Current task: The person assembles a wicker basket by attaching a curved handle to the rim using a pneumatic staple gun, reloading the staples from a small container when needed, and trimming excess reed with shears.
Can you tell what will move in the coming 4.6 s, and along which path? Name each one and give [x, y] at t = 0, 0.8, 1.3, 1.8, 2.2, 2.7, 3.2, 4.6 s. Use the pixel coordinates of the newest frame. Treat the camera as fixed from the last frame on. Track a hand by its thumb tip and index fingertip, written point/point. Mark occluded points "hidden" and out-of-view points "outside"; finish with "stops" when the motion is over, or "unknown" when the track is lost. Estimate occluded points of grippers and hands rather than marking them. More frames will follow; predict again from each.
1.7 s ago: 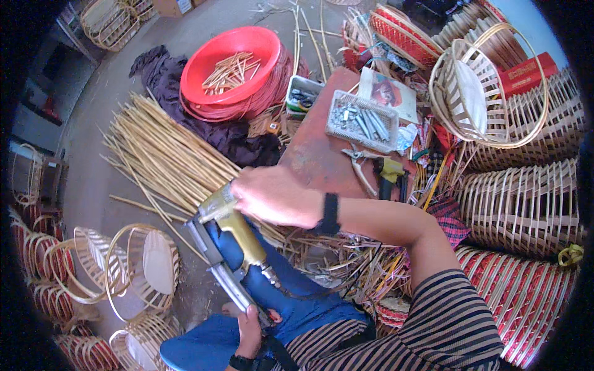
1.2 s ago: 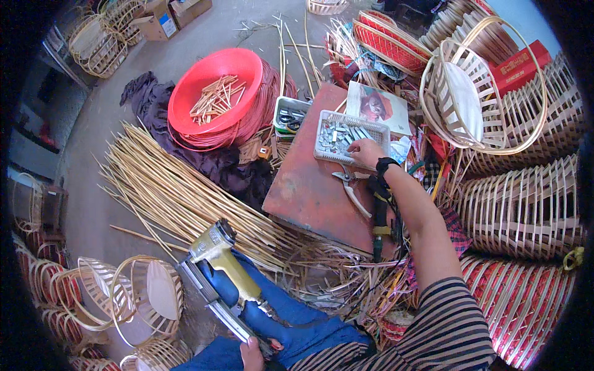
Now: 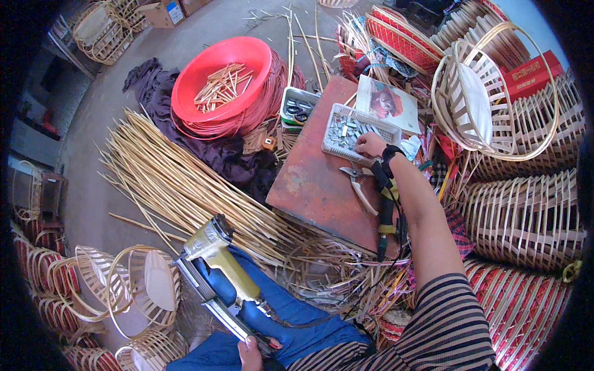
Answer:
olive-gold pneumatic staple gun: [217, 264] [220, 266] [245, 241] [260, 236] [254, 243] stops
short strip of metal staples: hidden [350, 134] [250, 266] [238, 252] [240, 249] [242, 262] hidden hidden
left hand: [248, 328]/[264, 332] [260, 325]/[276, 334] [281, 313]/[300, 320] [301, 308]/[303, 304] [315, 323]/[262, 293] [315, 327]/[265, 295] stops
right hand: [361, 143]/[362, 143] [355, 131]/[355, 131] [259, 256]/[261, 255] [239, 245]/[243, 239] [243, 242]/[246, 236] [266, 260]/[251, 256] [263, 265]/[257, 259] [267, 258]/[248, 256]

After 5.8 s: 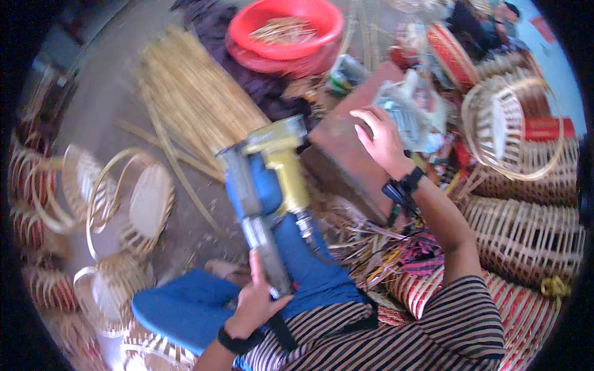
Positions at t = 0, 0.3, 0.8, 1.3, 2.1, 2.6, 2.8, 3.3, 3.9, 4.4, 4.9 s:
olive-gold pneumatic staple gun: [266, 181] [253, 184] [242, 192] [246, 196] [249, 199] [252, 192] [261, 185] [285, 173] [289, 168] [291, 168] [286, 171]
short strip of metal staples: hidden hidden hidden hidden hidden hidden [391, 122] [296, 199] [271, 184] [275, 188] hidden
left hand: [295, 291]/[255, 245] [283, 302]/[242, 255] [281, 306]/[241, 265] [286, 309]/[242, 269] [287, 311]/[240, 273] [290, 307]/[245, 266] [295, 299]/[252, 255] [310, 282]/[274, 236] [319, 275]/[282, 228] [320, 275]/[284, 226] [316, 278]/[292, 230]
right hand: [367, 119]/[365, 107] [416, 121]/[414, 117] [398, 114]/[398, 112] [400, 114]/[401, 112] [405, 115]/[403, 116] [404, 111]/[401, 108] [399, 110]/[396, 108] [304, 178]/[306, 176] [277, 173]/[283, 168] [286, 179]/[286, 174] [296, 202]/[282, 187]

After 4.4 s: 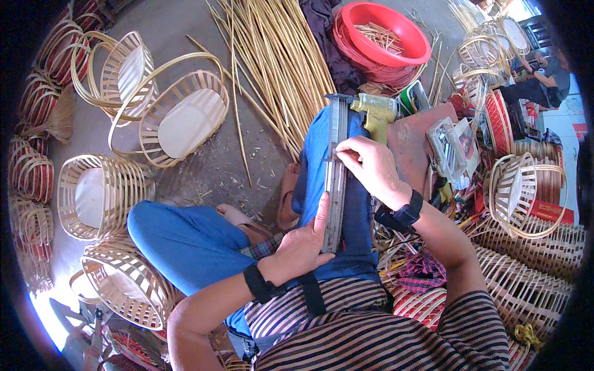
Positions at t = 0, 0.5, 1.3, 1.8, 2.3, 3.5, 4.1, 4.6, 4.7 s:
olive-gold pneumatic staple gun: [354, 141] [353, 140] [352, 140] [353, 139] [353, 135] [336, 126] [423, 153] [421, 184] [411, 182]
left hand: [336, 251]/[326, 189] [332, 253]/[335, 196] [329, 252]/[339, 201] [324, 254]/[334, 205] [322, 243]/[325, 187] [308, 197]/[292, 145] [139, 158]/[121, 149] [141, 133]/[137, 129] [138, 130]/[135, 130]
right hand: [348, 147]/[350, 143] [351, 170]/[346, 151] [356, 169]/[349, 139] [355, 173]/[343, 141] [351, 170]/[347, 128] [344, 122]/[343, 118] [426, 147]/[426, 146] [415, 180]/[418, 182] [410, 182]/[412, 184]

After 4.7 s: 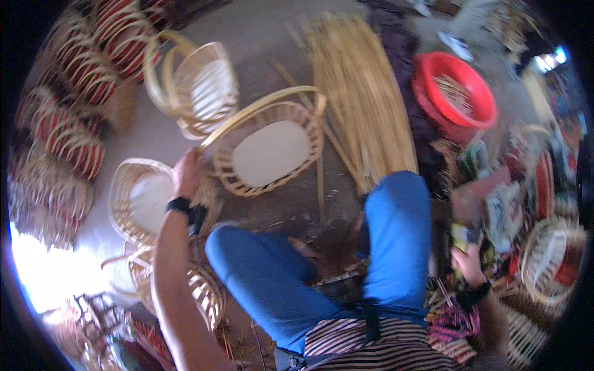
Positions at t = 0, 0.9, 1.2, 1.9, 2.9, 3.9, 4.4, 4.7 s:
olive-gold pneumatic staple gun: [460, 241] [455, 202] [449, 201] [457, 204] [465, 203] [493, 196] [443, 232] [423, 263]
oval wicker basket with curved handle: [266, 148] [376, 244] [386, 275] [360, 263] [337, 275] [335, 317] [338, 308] [338, 309]
left hand: [211, 146]/[207, 144] [182, 186]/[186, 137] [190, 169]/[213, 133] [292, 331]/[272, 277] [240, 306]/[237, 299] [292, 280]/[291, 257] [319, 271]/[296, 263] [328, 273]/[304, 265]
right hand: [459, 241]/[461, 243] [464, 196]/[460, 200] [457, 202]/[459, 200] [464, 208]/[469, 205] [448, 224]/[453, 215] [492, 208]/[486, 212] [434, 249]/[420, 220] [415, 273]/[416, 262]

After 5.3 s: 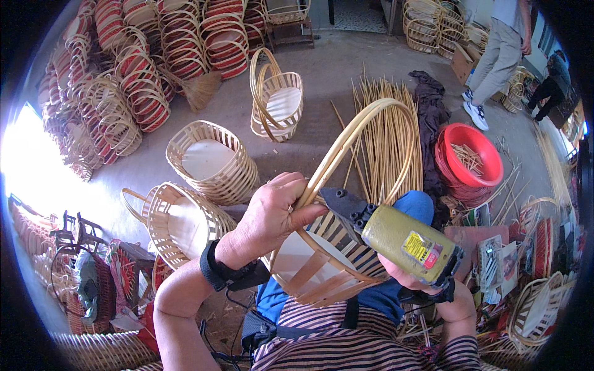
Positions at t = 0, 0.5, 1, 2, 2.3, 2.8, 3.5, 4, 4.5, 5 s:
olive-gold pneumatic staple gun: [394, 237] [390, 240] [451, 200] [444, 251] [446, 255] [446, 258] [454, 262] [461, 254] stops
oval wicker basket with curved handle: [325, 255] [321, 257] [300, 237] [301, 210] [304, 218] [305, 219] [304, 229] [299, 233] [282, 241] [290, 240]
left hand: [331, 205]/[307, 196] [328, 207]/[303, 199] [249, 193]/[251, 196] [276, 203]/[275, 199] [265, 233]/[265, 229] [255, 245]/[255, 239] [274, 247]/[274, 237] [261, 263]/[260, 252] [223, 318]/[222, 303] [227, 325]/[230, 306]
right hand: [387, 255]/[385, 222] [387, 242]/[378, 221] [438, 217]/[440, 207] [449, 258]/[454, 261] [447, 265]/[457, 266] [449, 268]/[459, 269] [468, 270]/[483, 266] [459, 233]/[467, 227] [372, 246]/[374, 234] [365, 239]/[369, 233]

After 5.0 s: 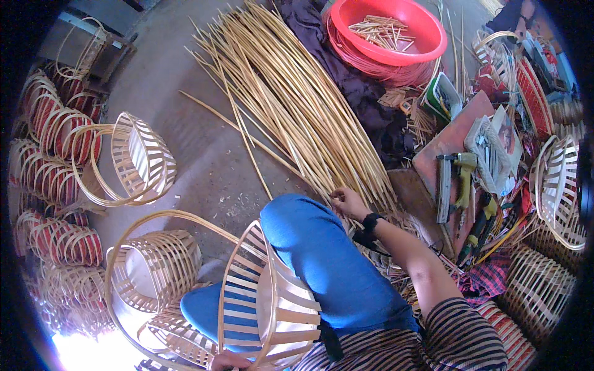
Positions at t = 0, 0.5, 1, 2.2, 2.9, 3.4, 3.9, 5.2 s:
oval wicker basket with curved handle: [265, 297] [264, 296] [263, 302] [267, 301] [271, 291] [274, 297] [275, 294] [254, 273]
long pale reed: hidden hidden hidden hidden [324, 143] [328, 114] [156, 239] [103, 249]
left hand: outside outside outside outside outside [238, 307]/[251, 308] [200, 260]/[243, 243] [273, 297]/[199, 265]
right hand: [338, 195]/[337, 185] [342, 193]/[340, 186] [336, 195]/[335, 185] [352, 162]/[355, 159] [351, 170]/[354, 171] [391, 182]/[387, 180] [330, 299]/[322, 303] [363, 234]/[365, 227]

